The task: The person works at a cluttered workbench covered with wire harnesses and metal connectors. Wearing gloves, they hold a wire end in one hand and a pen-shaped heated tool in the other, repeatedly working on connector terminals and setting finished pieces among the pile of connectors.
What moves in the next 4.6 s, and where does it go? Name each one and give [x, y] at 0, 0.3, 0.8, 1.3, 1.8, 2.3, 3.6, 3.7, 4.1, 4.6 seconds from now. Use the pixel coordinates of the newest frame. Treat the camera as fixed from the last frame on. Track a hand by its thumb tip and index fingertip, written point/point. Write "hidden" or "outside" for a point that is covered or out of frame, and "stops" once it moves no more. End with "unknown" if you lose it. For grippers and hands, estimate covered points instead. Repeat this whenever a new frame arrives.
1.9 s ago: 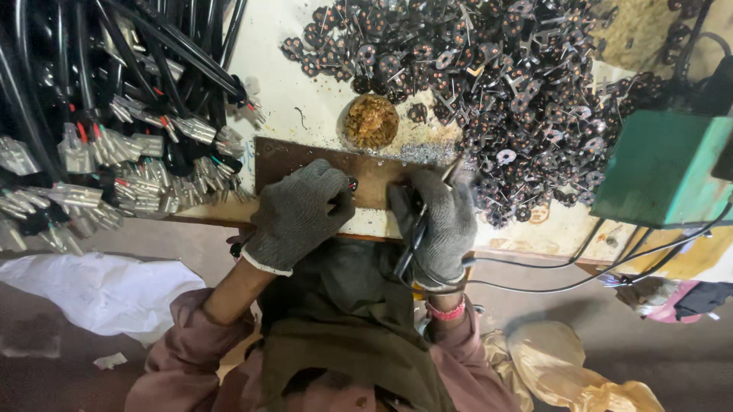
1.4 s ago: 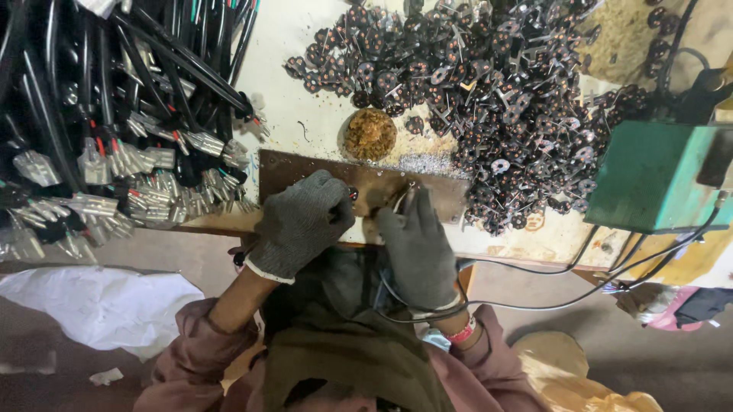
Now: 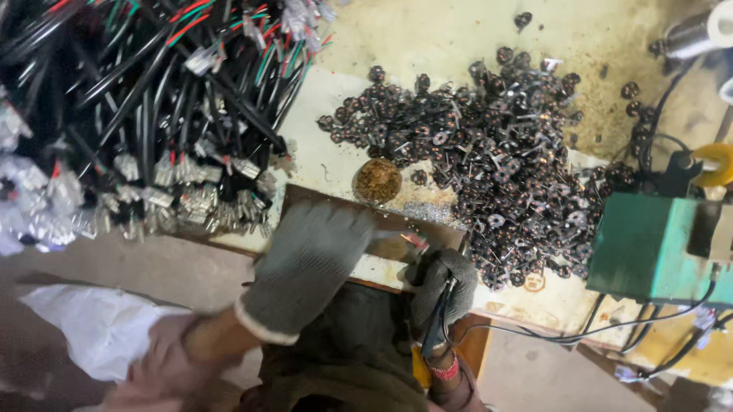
soldering iron: [442, 304] [438, 325] [430, 292] [430, 295] [406, 307] [466, 323] [428, 301] stops
black wire harness: hidden hidden hidden hidden [284, 183] [403, 283] [358, 268] [359, 264] [372, 274] [358, 264]
left hand: [361, 240]/[357, 235] [424, 273]/[439, 244] [95, 118]/[36, 95] outside [302, 218]/[326, 214] [380, 292]/[388, 285] [357, 275]/[354, 260] [357, 273]/[355, 260] [362, 281]/[362, 268] [356, 278]/[359, 265]
right hand: [444, 266]/[439, 264] [437, 261]/[435, 258] [422, 257]/[429, 249] [424, 257]/[426, 250] [368, 291]/[388, 275] [439, 261]/[448, 244] [386, 281]/[420, 267] [385, 282]/[419, 266] [380, 280]/[413, 261] [380, 278]/[414, 262]

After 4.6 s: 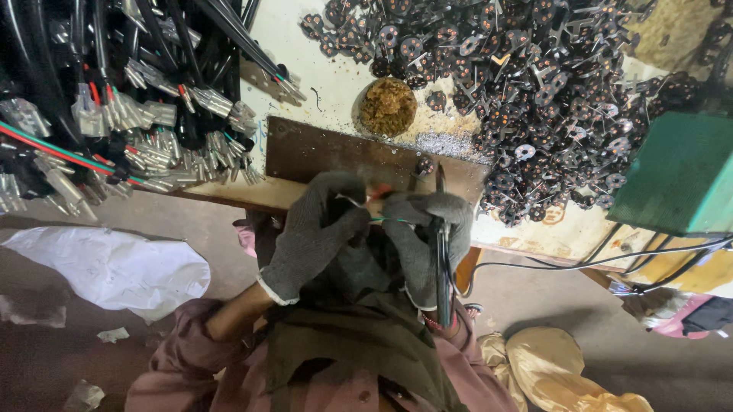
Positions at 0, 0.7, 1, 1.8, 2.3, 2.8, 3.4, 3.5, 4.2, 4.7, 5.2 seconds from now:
soldering iron: [442, 246] [434, 249] [437, 241] [444, 228] [438, 253] [428, 253] stops
black wire harness: [364, 206] [378, 222] [383, 221] [350, 179] [263, 220] [266, 219] [275, 217] stops
small round black connector: [424, 166] [424, 166] [424, 166] [415, 176] [392, 174] stops
left hand: [363, 221]/[364, 206] [362, 226]/[366, 213] [372, 229]/[372, 220] [348, 164]/[343, 158] [382, 186]/[371, 184] [383, 190]/[373, 186] [385, 201]/[384, 189] [384, 202]/[387, 185] [386, 197]/[387, 179] [389, 196]/[386, 182] [391, 192]/[383, 185]
right hand: [391, 221]/[432, 204] [407, 228]/[423, 209] [400, 215]/[427, 202] [423, 190]/[442, 182] [421, 230]/[425, 217] [408, 240]/[417, 223] [405, 235]/[414, 221] [407, 233]/[416, 220] [404, 235]/[415, 223] stops

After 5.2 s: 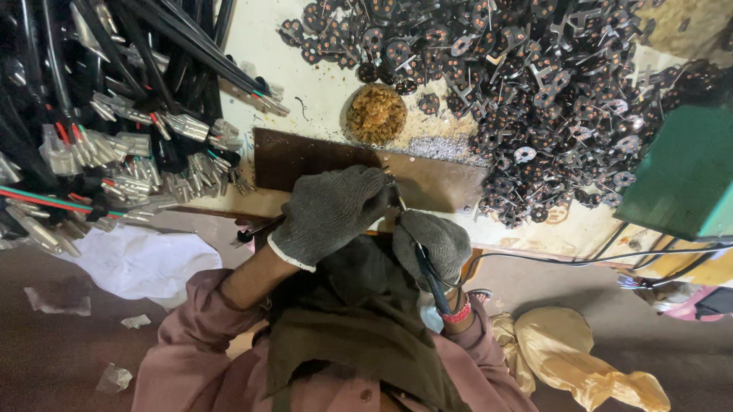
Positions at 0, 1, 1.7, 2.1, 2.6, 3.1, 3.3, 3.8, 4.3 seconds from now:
soldering iron: [420, 252] [470, 277] [440, 231] [412, 254] [437, 252] [440, 248] [448, 243] stops
black wire harness: [268, 225] [255, 228] [256, 226] [261, 227] [360, 212] [373, 216] [378, 219] [370, 209] [339, 117]
small round black connector: [388, 176] [372, 191] [376, 193] [379, 189] [382, 187] [373, 183] [378, 190] [370, 183] [326, 87]
left hand: [384, 195]/[375, 189] [368, 200]/[361, 196] [371, 204]/[359, 203] [375, 198]/[362, 195] [370, 215]/[358, 196] [363, 224]/[366, 212] [372, 226]/[375, 218] [367, 211]/[364, 202] [343, 130]/[335, 124]
right hand: [396, 232]/[410, 222] [466, 258]/[465, 226] [421, 199]/[439, 180] [373, 236]/[398, 216] [391, 220]/[406, 210] [389, 233]/[433, 202] [398, 226]/[439, 200] [399, 217]/[426, 211] [416, 201]/[447, 202]

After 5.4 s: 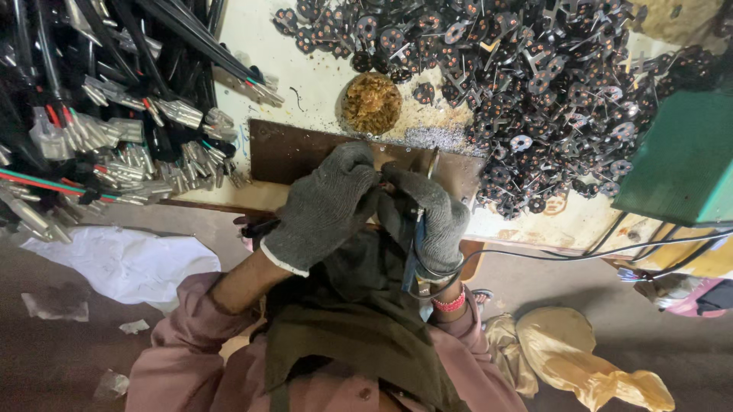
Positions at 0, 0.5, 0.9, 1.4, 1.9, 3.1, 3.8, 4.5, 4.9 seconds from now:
soldering iron: [418, 223] [420, 221] [429, 251] [416, 251] [420, 248] [417, 249] [445, 233] [435, 180] [465, 237]
black wire harness: [263, 227] [261, 229] [265, 227] [265, 228] [266, 229] [265, 229] [241, 222] stops
small round black connector: [381, 183] [382, 179] [384, 182] [382, 182] [382, 180] [384, 182] [352, 173] stops
small round black connector: [424, 93] [424, 93] [424, 93] [424, 93] [424, 93] [424, 93] [424, 93] [411, 120] [417, 164]
left hand: [374, 195]/[370, 179] [374, 189]/[369, 173] [376, 186]/[371, 173] [375, 204]/[374, 183] [378, 195]/[374, 179] [376, 199]/[373, 186] [346, 178]/[341, 168] [345, 175]/[338, 176] [347, 177]/[341, 169]
right hand: [392, 201]/[403, 182] [387, 196]/[403, 181] [407, 236]/[416, 220] [395, 226]/[405, 222] [395, 232]/[407, 217] [391, 234]/[403, 223] [427, 211]/[429, 198] [425, 140]/[428, 126] [449, 171]/[480, 163]

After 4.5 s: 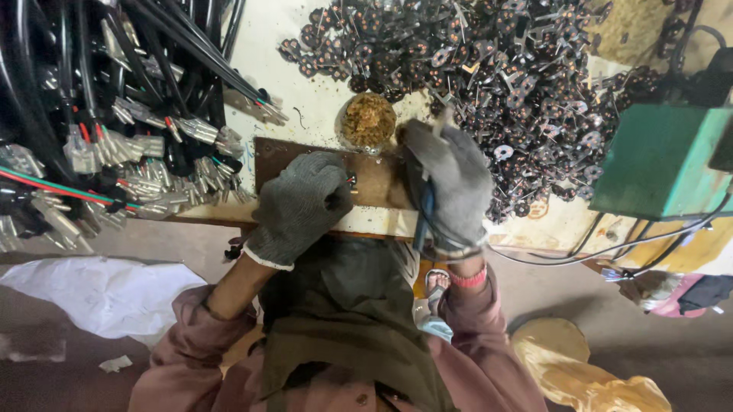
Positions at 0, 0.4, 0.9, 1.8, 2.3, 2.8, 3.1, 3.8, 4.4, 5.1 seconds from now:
soldering iron: [427, 189] [457, 241] [421, 229] [432, 247] [439, 241] [430, 233] [426, 267] [427, 243] [441, 245] [440, 247]
black wire harness: [244, 237] [246, 237] [244, 240] [333, 221] hidden hidden hidden hidden hidden hidden
black wire harness: hidden hidden hidden [178, 44] [174, 109] [171, 162] [361, 243] [359, 224] [370, 231] [367, 230]
small round black connector: [350, 180] [351, 181] [351, 181] [378, 207] hidden hidden hidden hidden hidden hidden
small round black connector: [403, 135] [410, 173] stops
left hand: [342, 188]/[336, 189] [344, 190]/[339, 183] [345, 192]/[339, 182] [333, 228]/[331, 202] [297, 110]/[245, 4] [277, 233]/[250, 165] [368, 271]/[370, 227] [357, 235]/[352, 218] [360, 234]/[362, 225] [368, 236]/[365, 229]
right hand: [416, 153]/[418, 140] [439, 181]/[467, 172] [412, 195]/[411, 180] [427, 212]/[426, 206] [436, 209]/[438, 197] [418, 209]/[422, 196] [393, 217]/[394, 222] [378, 224]/[408, 209] [405, 217]/[421, 209] [387, 230]/[409, 218]

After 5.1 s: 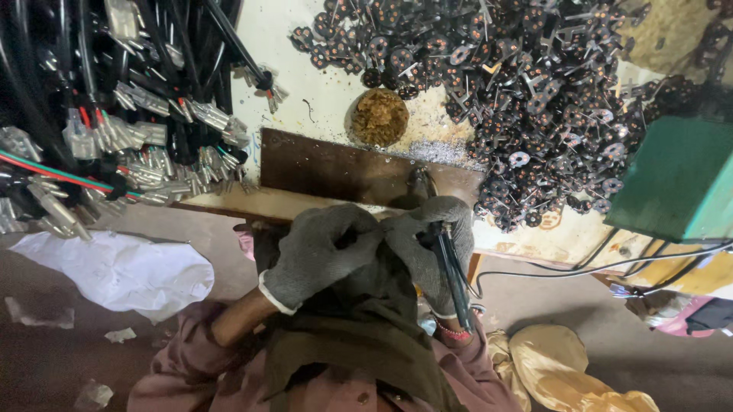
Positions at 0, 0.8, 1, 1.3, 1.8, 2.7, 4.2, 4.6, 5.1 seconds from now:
soldering iron: [446, 252] [419, 234] [438, 245] [425, 261] [426, 261] [415, 260] [417, 260] [478, 281] [440, 250]
black wire harness: [372, 229] [248, 230] [250, 225] [254, 225] [256, 225] [260, 221] [259, 222] [243, 221] [258, 220]
small round black connector: [418, 175] [386, 185] [381, 183] [382, 185] [383, 185] [385, 183] [387, 195] [368, 193] [384, 192]
left hand: [372, 236]/[370, 229] [355, 195]/[350, 185] [370, 198]/[361, 192] [372, 199]/[364, 193] [374, 202]/[368, 193] [380, 199]/[375, 190] [379, 209]/[374, 200] [365, 203]/[359, 198] [378, 207]/[371, 198]
right hand: [393, 230]/[416, 220] [382, 205]/[416, 197] [406, 231]/[411, 210] [403, 244]/[413, 232] [405, 243]/[413, 230] [395, 238]/[406, 232] [391, 243]/[403, 232] [466, 252]/[458, 237] [420, 220]/[432, 209]

